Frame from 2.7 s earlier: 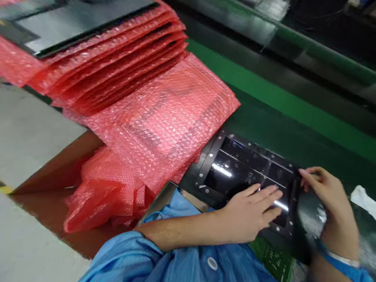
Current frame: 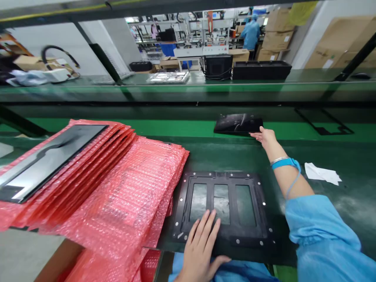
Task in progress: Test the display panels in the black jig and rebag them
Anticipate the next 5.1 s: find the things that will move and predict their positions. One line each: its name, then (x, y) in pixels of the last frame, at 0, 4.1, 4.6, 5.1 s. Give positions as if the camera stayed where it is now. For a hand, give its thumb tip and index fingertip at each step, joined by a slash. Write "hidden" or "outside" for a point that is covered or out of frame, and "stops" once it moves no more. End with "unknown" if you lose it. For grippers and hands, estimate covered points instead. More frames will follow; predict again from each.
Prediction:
display panel with ribbon cable: (238, 124) (164, 161) stops
display panel with ribbon cable: hidden (141, 186) (145, 183) (170, 236)
left hand: (228, 254)/(222, 221) (89, 238)/(91, 225) (124, 181)/(110, 181) (141, 233)/(136, 221)

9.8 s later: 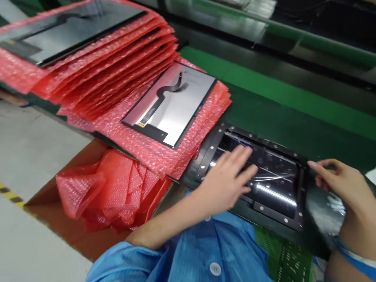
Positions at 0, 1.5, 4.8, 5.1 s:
display panel with ribbon cable: (258, 174) (317, 182) (282, 77) (282, 77)
display panel with ribbon cable: (170, 104) (170, 104) (170, 104) (179, 104)
left hand: (247, 188)/(255, 171) (286, 143)/(285, 137) (164, 110)/(163, 88) (156, 105)/(154, 99)

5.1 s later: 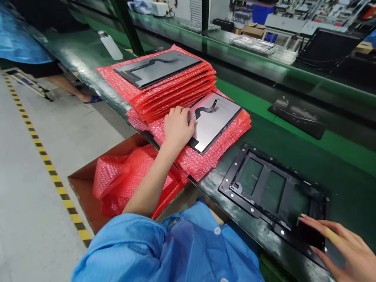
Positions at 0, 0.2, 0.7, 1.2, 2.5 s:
display panel with ribbon cable: (210, 121) (210, 120) (209, 121) (203, 111) (269, 183)
left hand: (194, 119)/(193, 114) (198, 116)/(192, 112) (200, 112)/(190, 108) (195, 101)/(188, 101) (270, 177)/(258, 159)
right hand: (315, 242)/(302, 218) (308, 246)/(301, 215) (303, 247)/(295, 219) (311, 248)/(305, 219) (325, 217)/(317, 219)

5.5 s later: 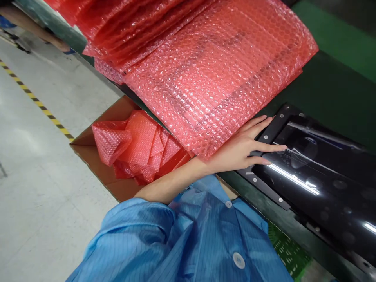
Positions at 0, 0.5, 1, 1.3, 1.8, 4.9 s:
display panel with ribbon cable: (326, 180) (324, 176) (314, 179) (290, 165) (287, 163) outside
left hand: (267, 161)/(283, 149) (269, 158)/(283, 150) (290, 178)/(299, 159) (338, 247)/(360, 235) (353, 213)/(370, 205) (359, 54)/(330, 69)

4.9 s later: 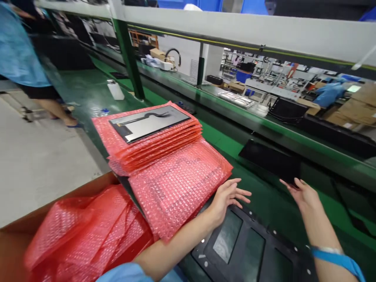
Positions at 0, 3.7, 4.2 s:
red bubble wrap bag: (179, 182) hidden (78, 269)

